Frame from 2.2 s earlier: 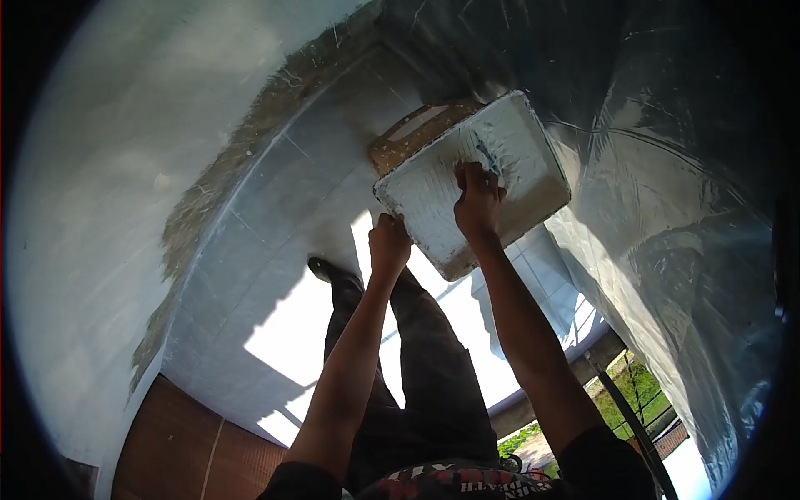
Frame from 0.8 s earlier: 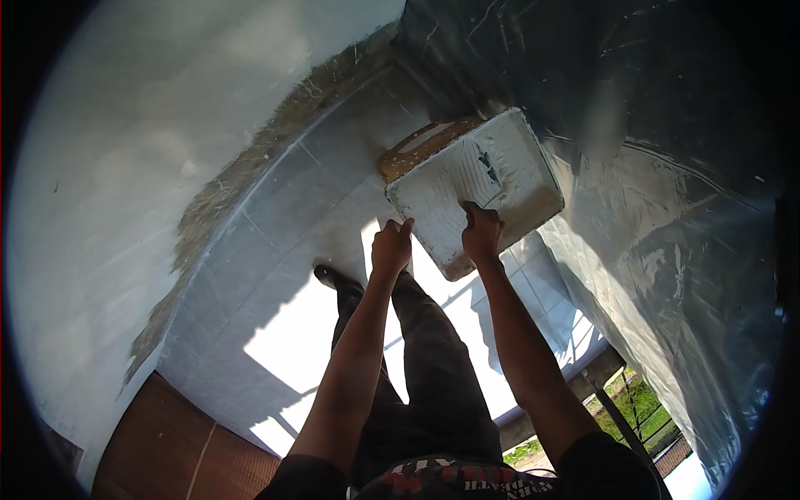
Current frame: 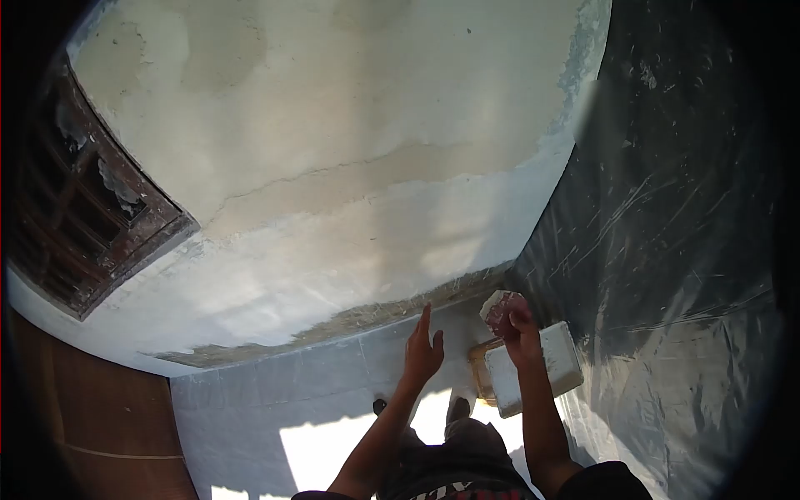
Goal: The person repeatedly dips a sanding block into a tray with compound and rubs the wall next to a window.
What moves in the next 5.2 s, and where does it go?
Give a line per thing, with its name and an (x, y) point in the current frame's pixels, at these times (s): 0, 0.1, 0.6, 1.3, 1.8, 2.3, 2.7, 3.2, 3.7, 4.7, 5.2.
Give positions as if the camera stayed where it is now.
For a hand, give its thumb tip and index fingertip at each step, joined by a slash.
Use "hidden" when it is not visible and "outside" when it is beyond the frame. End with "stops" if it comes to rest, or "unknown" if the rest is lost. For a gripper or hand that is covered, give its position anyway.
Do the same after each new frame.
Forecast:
pink compound-smeared sanding block: (502, 312) (483, 292) (232, 161) hidden (105, 77) (106, 51) (130, 69) (135, 85) (101, 65) (125, 87) (150, 121)
left hand: (436, 335)/(429, 304) (409, 314)/(390, 284) (182, 213)/(161, 186) (186, 169)/(180, 144) (189, 169)/(182, 145) unknown
right hand: (511, 316)/(509, 297) (492, 296)/(490, 273) (237, 165)/(228, 142) unknown

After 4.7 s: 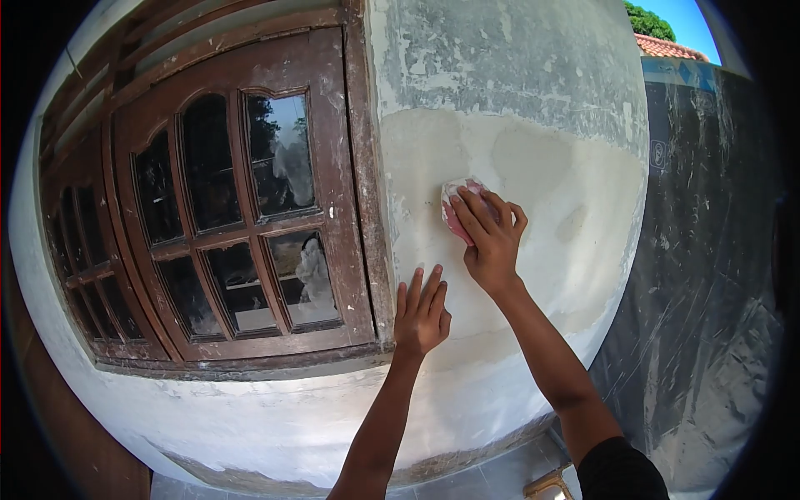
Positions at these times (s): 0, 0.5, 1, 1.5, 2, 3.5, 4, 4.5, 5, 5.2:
pink compound-smeared sanding block: (465, 209) (446, 249) (408, 230) (403, 224) (416, 233) (437, 254) (425, 234) (533, 387) (595, 459) (605, 474)
left hand: (440, 306)/(441, 285) (439, 309)/(441, 287) (443, 316)/(439, 291) (444, 318)/(439, 291) (440, 319)/(439, 295) (436, 320)/(439, 297) (433, 320)/(436, 296) (486, 424)/(480, 396) (577, 463)/(570, 444) (585, 479)/(576, 465)
right hand: (475, 231)/(454, 199) (448, 269)/(434, 242) (413, 257)/(391, 225) (410, 250)/(387, 219) (418, 260)/(395, 234) (442, 274)/(422, 262) (432, 254)/(406, 233) (534, 392)/(534, 383) (597, 459)/(594, 457) (606, 473)/(605, 474)

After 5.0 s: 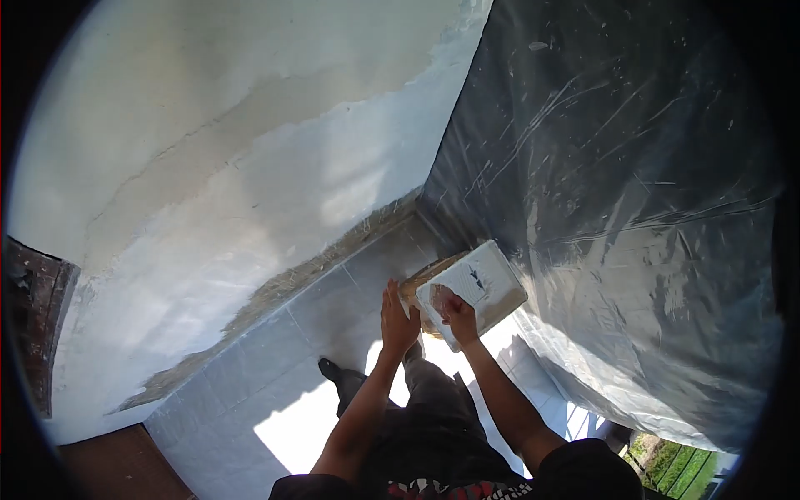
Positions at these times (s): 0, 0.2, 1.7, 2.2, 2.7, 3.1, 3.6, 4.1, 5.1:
pink compound-smeared sanding block: (442, 300) (471, 310) (475, 303) (475, 307) (476, 311) (473, 291) (333, 200) hidden hidden
left hand: (410, 310)/(393, 281) (434, 323)/(420, 299) (435, 319)/(416, 294) (436, 318)/(416, 295) (434, 317)/(416, 298) (407, 297)/(399, 271) (233, 251)/(205, 220) (52, 232)/(32, 204) (50, 187)/(41, 157)
right hand: (444, 301)/(443, 294) (473, 310)/(473, 307) (474, 310)/(475, 301) (474, 313)/(472, 306) (474, 312)/(473, 309) (480, 291)/(473, 288) (350, 201)/(341, 189) unknown

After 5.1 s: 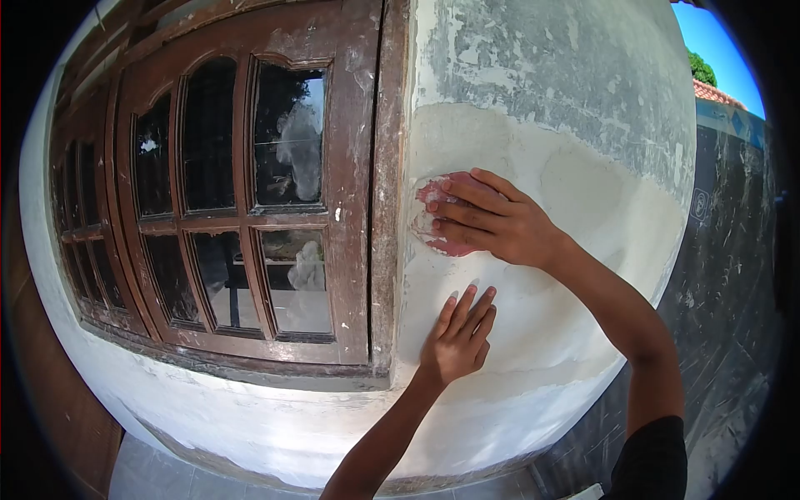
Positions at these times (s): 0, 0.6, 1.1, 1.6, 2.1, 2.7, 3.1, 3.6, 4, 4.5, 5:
pink compound-smeared sanding block: (452, 214) (449, 213) (450, 204) (452, 207) (474, 234) (467, 235) (474, 282) (445, 255) (459, 242) (482, 280) (470, 319)
left hand: (479, 334)/(488, 308) (481, 334)/(487, 309) (478, 333)/(487, 310) (480, 335)/(486, 312) (481, 337)/(486, 313) (478, 342)/(483, 318) (459, 363)/(471, 341) (457, 365)/(469, 343) (457, 368)/(469, 345) (452, 374)/(464, 352) (449, 376)/(458, 356)
right hand: (462, 233)/(441, 226) (456, 232)/(437, 226) (457, 229)/(440, 215) (459, 232)/(437, 215) (474, 258)/(455, 242) (466, 260)/(448, 243) (476, 305)/(458, 290) (450, 282)/(424, 253) (460, 278)/(438, 238) (478, 313)/(465, 275) (459, 348)/(455, 314)

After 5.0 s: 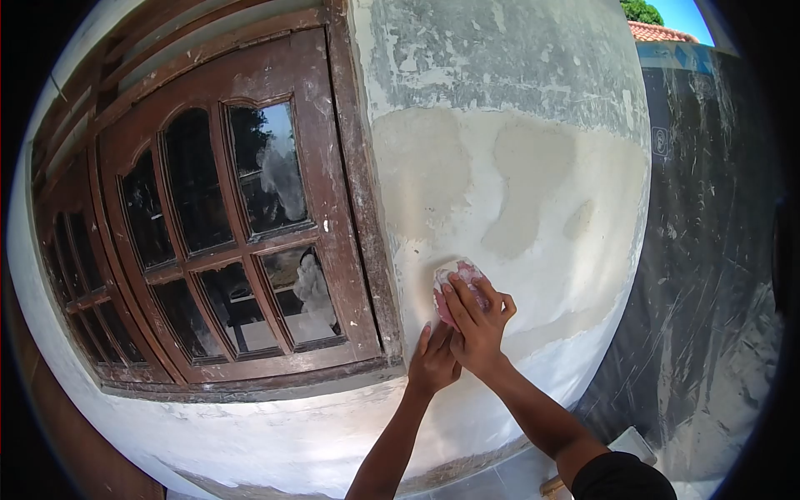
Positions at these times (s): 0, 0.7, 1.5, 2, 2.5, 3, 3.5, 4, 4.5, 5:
pink compound-smeared sanding block: (460, 290) (441, 235) (444, 176) (451, 224) (454, 302) (447, 318) (441, 258) (442, 181) (540, 398) (612, 452)
left hand: (457, 350)/(460, 329) (460, 354)/(461, 331) (454, 352)/(463, 329) (459, 352)/(464, 331) (457, 348)/(453, 328) (457, 354)/(453, 332) (454, 353)/(461, 334) (451, 359)/(462, 333) (510, 430)/(496, 407) (596, 470)/(589, 452)
right hand: (457, 318)/(445, 288) (441, 264)/(419, 230) (455, 205)/(429, 167) (452, 252)/(431, 219) (450, 332)/(435, 308) (437, 341)/(429, 320) (440, 282)/(422, 260) (447, 212)/(424, 181) (546, 409)/(534, 400) (614, 449)/(611, 447)

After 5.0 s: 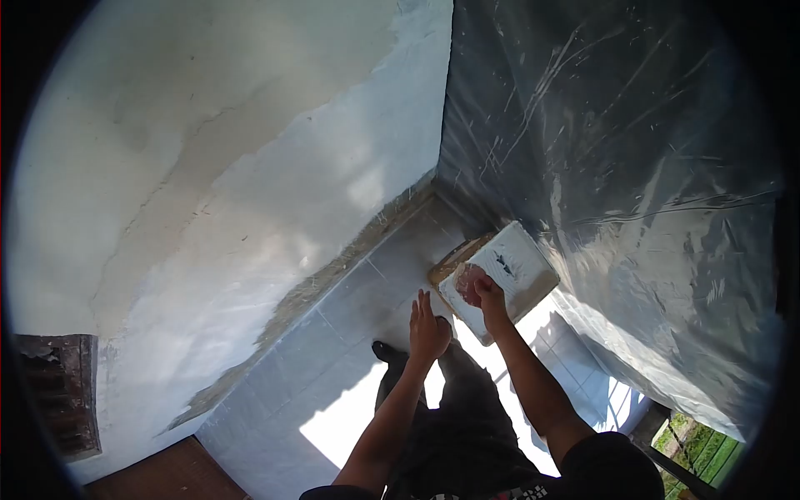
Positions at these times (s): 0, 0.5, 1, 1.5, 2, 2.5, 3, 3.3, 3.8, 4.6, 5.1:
pink compound-smeared sanding block: (471, 284) (500, 284) (493, 261) (489, 262) (495, 259) (499, 293) (414, 280) (262, 276) hidden hidden hidden
left hand: (440, 321)/(424, 292) (451, 318)/(435, 299) (455, 309)/(437, 293) (456, 308)/(439, 292) (455, 307)/(437, 291) (441, 316)/(418, 291) (347, 327)/(305, 307) (214, 333)/(168, 321) (58, 324)/(27, 313) (76, 298)/(54, 281) (81, 300)/(60, 284)
right hand: (474, 280)/(471, 274) (500, 285)/(502, 277) (492, 267)/(490, 255) (491, 269)/(487, 259) (496, 269)/(489, 262) (495, 290)/(494, 288) (423, 277)/(412, 262) (265, 272)/(259, 249) unknown

